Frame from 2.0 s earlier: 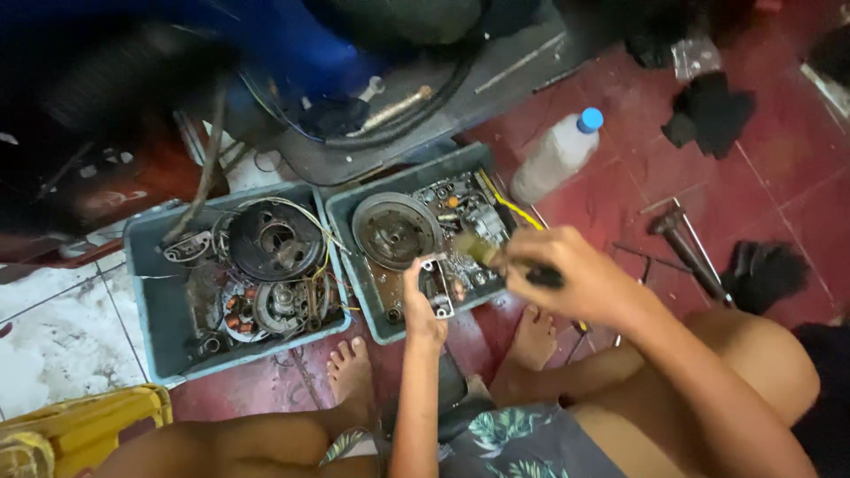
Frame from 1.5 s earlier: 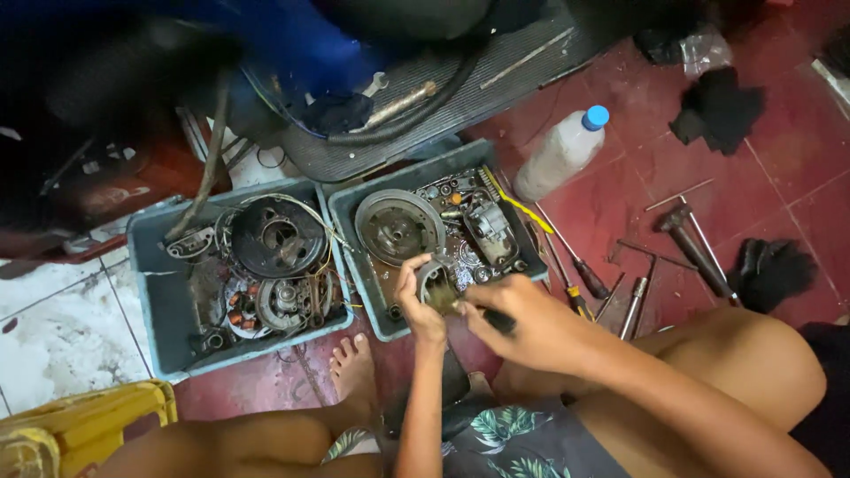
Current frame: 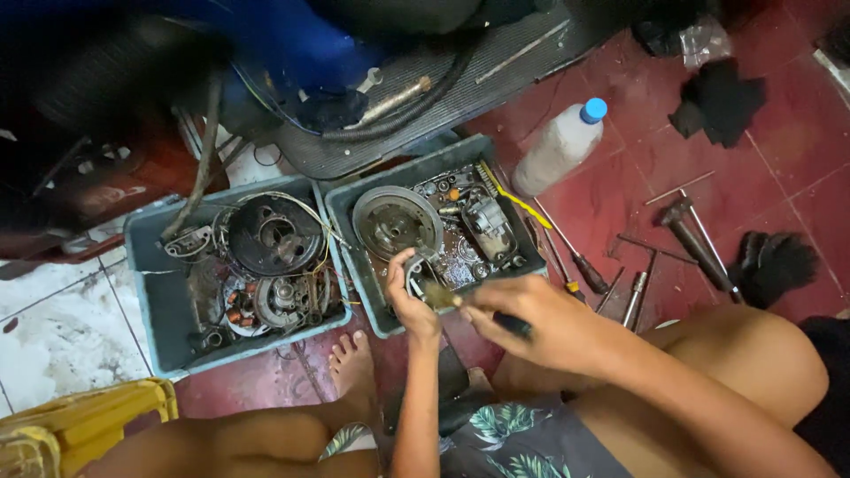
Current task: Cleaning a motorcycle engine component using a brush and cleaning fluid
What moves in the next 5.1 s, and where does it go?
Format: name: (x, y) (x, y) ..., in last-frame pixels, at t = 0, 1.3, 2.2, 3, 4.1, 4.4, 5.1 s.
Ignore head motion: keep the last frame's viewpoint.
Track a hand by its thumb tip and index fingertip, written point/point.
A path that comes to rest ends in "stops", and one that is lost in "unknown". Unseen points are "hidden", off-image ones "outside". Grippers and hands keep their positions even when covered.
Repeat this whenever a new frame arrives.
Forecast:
paintbrush with black-tipped handle: (478, 311) (471, 311) (477, 319) (475, 314) (475, 322) (478, 322) (465, 331)
right hand: (469, 316)/(471, 330) (456, 321)/(471, 327) (473, 332)/(471, 338) (463, 321)/(466, 333) (465, 328)/(468, 339) (470, 331)/(471, 341) (473, 358)/(463, 337)

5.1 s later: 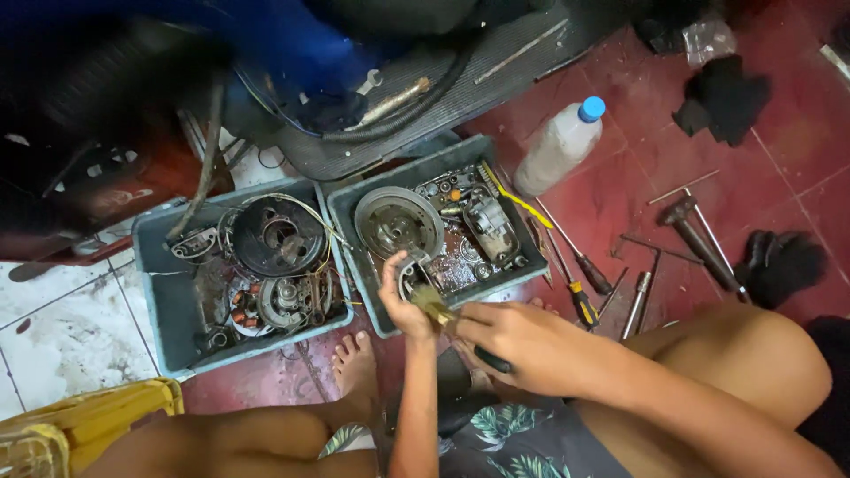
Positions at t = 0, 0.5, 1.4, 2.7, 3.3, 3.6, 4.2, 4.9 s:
paintbrush with black-tipped handle: (462, 332) (466, 312) (479, 289) (480, 297) (488, 275) (488, 286) (495, 294) (484, 267)
half-round silver metal cover: (417, 280) (420, 277) (450, 305) (441, 279) (447, 275) stops
left hand: (386, 275)/(402, 257) (400, 267)/(417, 247) (383, 281)/(466, 261) (414, 260)/(448, 251) (428, 256)/(433, 244) (431, 264)/(443, 257) (415, 254)/(432, 243) (404, 254)/(430, 232)
right hand: (470, 358)/(460, 337) (462, 328)/(462, 328) (471, 303)/(455, 294) (470, 309)/(466, 307) (480, 282)/(473, 290) (478, 292)/(472, 294) (489, 296)/(484, 299) (483, 274)/(469, 278)

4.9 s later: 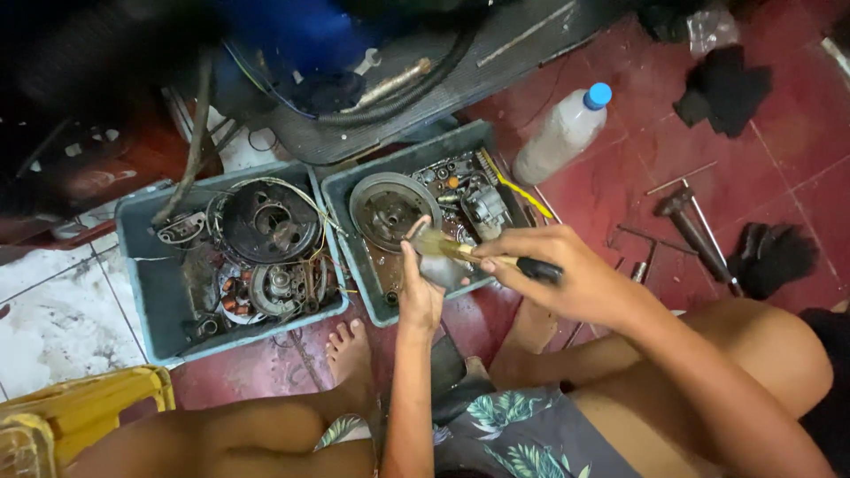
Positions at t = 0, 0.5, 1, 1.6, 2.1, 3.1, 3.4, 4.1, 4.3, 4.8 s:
paintbrush with black-tipped handle: (489, 258) (502, 268) (497, 266) (489, 278) (490, 269) (491, 270) (475, 281) (478, 275) (464, 299) (469, 294)
half-round silver metal cover: (440, 260) (432, 256) (426, 254) (419, 256) (420, 256) (411, 255) stops
left hand: (401, 242)/(427, 219) (394, 241)/(429, 222) (392, 242)/(412, 220) (388, 250)/(407, 233) (384, 249)/(387, 236) (376, 254)/(372, 242) (380, 256)/(379, 243) stops
right hand: (488, 265)/(473, 269) (498, 275)/(495, 282) (498, 281)/(492, 278) (500, 293)/(500, 302) (526, 297)/(505, 299) (505, 289)/(490, 287) (505, 296)/(476, 293) (506, 298)/(485, 298) (494, 315)/(467, 315) (495, 315)/(472, 306)

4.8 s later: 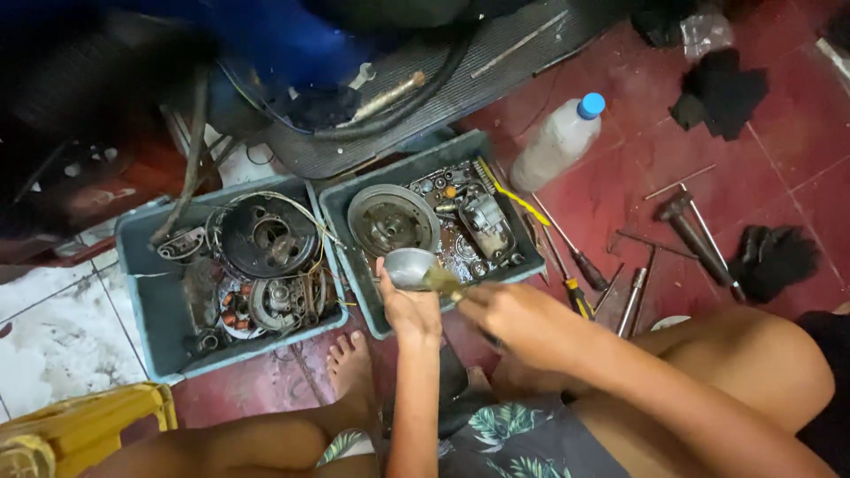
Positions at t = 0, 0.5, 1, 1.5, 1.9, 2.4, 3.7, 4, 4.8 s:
paintbrush with black-tipped handle: (469, 305) (467, 300) (469, 293) (479, 286) (467, 311) (469, 297) (485, 268) (491, 269) (485, 290)
left hand: (381, 271)/(381, 258) (374, 269)/(372, 253) (378, 268)/(375, 252) (378, 264)/(380, 248) (379, 265)/(383, 251) (383, 265)/(392, 252) (386, 260)/(399, 242) (385, 261)/(397, 243) (401, 267)/(415, 250)
right hand: (495, 326)/(471, 318) (477, 331)/(475, 317) (474, 315)/(480, 309) (486, 316)/(483, 300) (466, 322)/(468, 329) (465, 303)/(469, 315) (479, 277)/(478, 280) (489, 282)/(487, 283) (481, 304)/(488, 309)

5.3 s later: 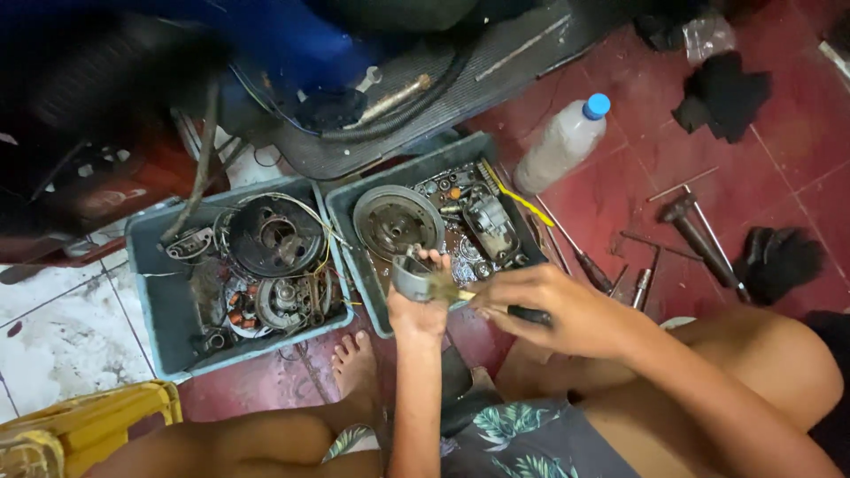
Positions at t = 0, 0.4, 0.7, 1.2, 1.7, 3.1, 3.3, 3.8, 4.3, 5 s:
paintbrush with black-tipped handle: (487, 301) (506, 292) (501, 300) (486, 319) (521, 291) (515, 274) (512, 269) (530, 269) (533, 272) (531, 283)
half-round silver metal cover: (416, 279) (424, 276) (432, 282) (435, 286) (433, 279) hidden hidden hidden hidden hidden
metal oil pump with round plate: hidden hidden hidden hidden hidden (438, 281) (439, 283) (443, 287) (447, 296) (448, 296)
left hand: (404, 273)/(419, 251) (409, 260)/(434, 242) (407, 259)/(444, 250) (413, 251)/(445, 258) (420, 264)/(437, 253) (414, 259)/(447, 253) (417, 257)/(454, 257) (414, 258)/(460, 272) (419, 264)/(468, 282) (418, 263)/(464, 280)
right hand: (483, 311)/(482, 319) (502, 309)/(501, 309) (498, 314)/(500, 318) (492, 333)/(477, 332) (523, 300)/(508, 307) (509, 288)/(510, 287) (506, 279)/(512, 286) (519, 278)/(511, 284) (533, 285)/(525, 277) (520, 305)/(505, 273)

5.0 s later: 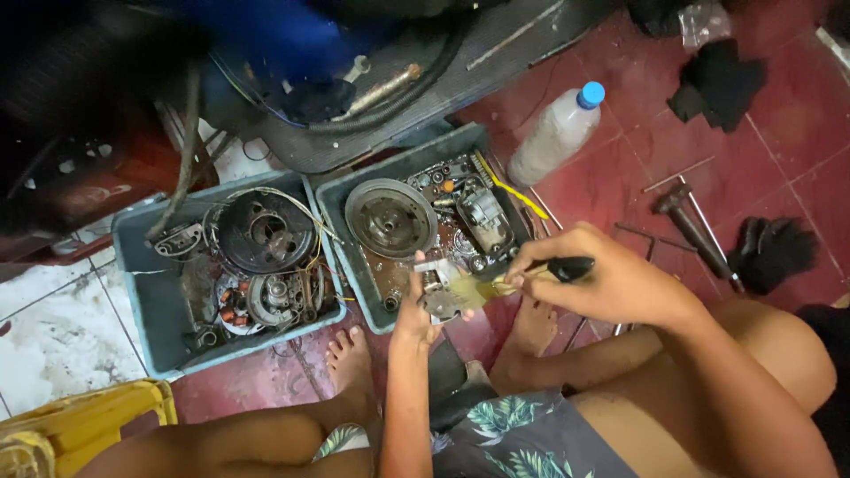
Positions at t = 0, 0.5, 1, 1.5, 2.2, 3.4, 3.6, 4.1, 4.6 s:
paintbrush with black-tipped handle: (522, 279) (524, 277) (518, 268) (515, 273) (525, 252) (526, 246) (522, 254) stops
right hand: (511, 301)/(496, 270) (520, 292)/(503, 271) (514, 275)/(515, 281) (506, 291)/(510, 300) (515, 250)/(514, 261) (512, 245)/(508, 257) (509, 254)/(501, 266) (507, 263)/(505, 270) (508, 265)/(509, 277)

